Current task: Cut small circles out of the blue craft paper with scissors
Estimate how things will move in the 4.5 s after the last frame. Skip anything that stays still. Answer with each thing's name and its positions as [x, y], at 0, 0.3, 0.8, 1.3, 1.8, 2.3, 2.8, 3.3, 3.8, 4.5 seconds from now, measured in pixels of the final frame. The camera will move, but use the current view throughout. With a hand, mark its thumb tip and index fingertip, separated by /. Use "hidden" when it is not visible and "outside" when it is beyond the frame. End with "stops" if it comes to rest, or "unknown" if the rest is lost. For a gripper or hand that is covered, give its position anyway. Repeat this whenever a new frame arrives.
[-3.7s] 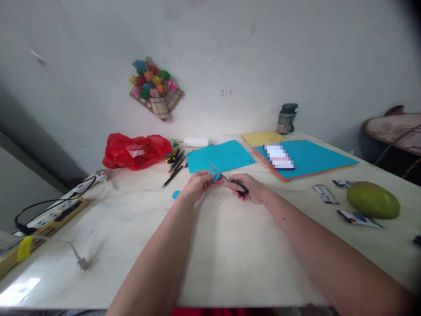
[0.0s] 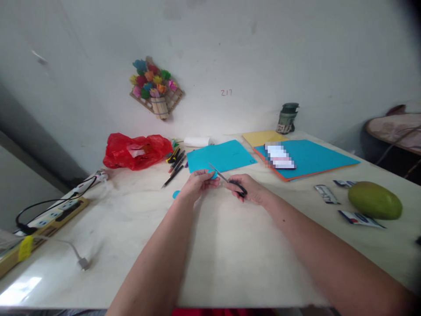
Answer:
black-handled scissors: [230, 182] [230, 182] [230, 182] [230, 182] [229, 182] [229, 182] [230, 181] [236, 168] stops
small blue paper circle: [214, 175] [214, 175] [214, 176] [214, 175] [214, 175] [213, 174] [213, 174] [219, 178] [223, 183] [225, 183]
left hand: [215, 173]/[213, 175] [215, 174]/[213, 176] [216, 175]/[213, 176] [216, 174]/[212, 176] [215, 173]/[212, 175] [214, 172]/[211, 174] [214, 172]/[212, 174] [222, 180]/[218, 181] [228, 188]/[224, 185] [222, 183]/[223, 182]
right hand: [223, 184]/[230, 188] [223, 184]/[230, 188] [224, 184]/[230, 189] [224, 184]/[230, 188] [223, 185]/[229, 188] [222, 184]/[229, 188] [223, 183]/[230, 188] [228, 180]/[231, 171] stops

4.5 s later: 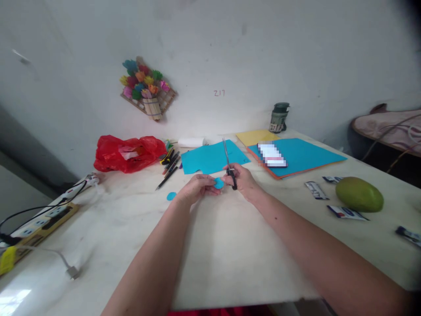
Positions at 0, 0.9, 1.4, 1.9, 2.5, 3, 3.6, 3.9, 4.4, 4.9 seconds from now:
left hand: [216, 183]/[216, 182] [215, 181]/[217, 183] [210, 173]/[216, 182] [216, 180]/[216, 182] [215, 178]/[216, 182] [215, 178]/[217, 182] [216, 180]/[218, 183] [217, 178]/[218, 185] [218, 183]/[216, 185] [220, 184]/[216, 185]

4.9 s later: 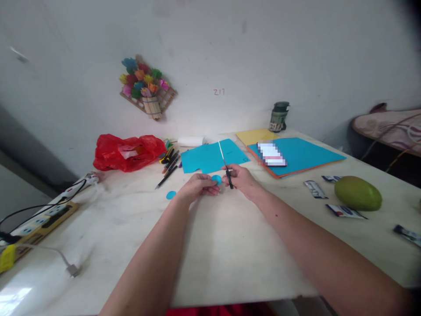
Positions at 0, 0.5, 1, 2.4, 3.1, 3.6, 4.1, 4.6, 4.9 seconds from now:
black-handled scissors: [226, 167] [226, 170] [226, 176] [226, 179] stops
small blue paper circle: [216, 180] [209, 169] stops
left hand: [219, 183]/[215, 184] [213, 171]/[208, 175] [210, 171]/[204, 175] stops
right hand: [221, 179]/[222, 169] [221, 176]/[221, 174] [221, 180]/[223, 181] [221, 184]/[224, 185] stops

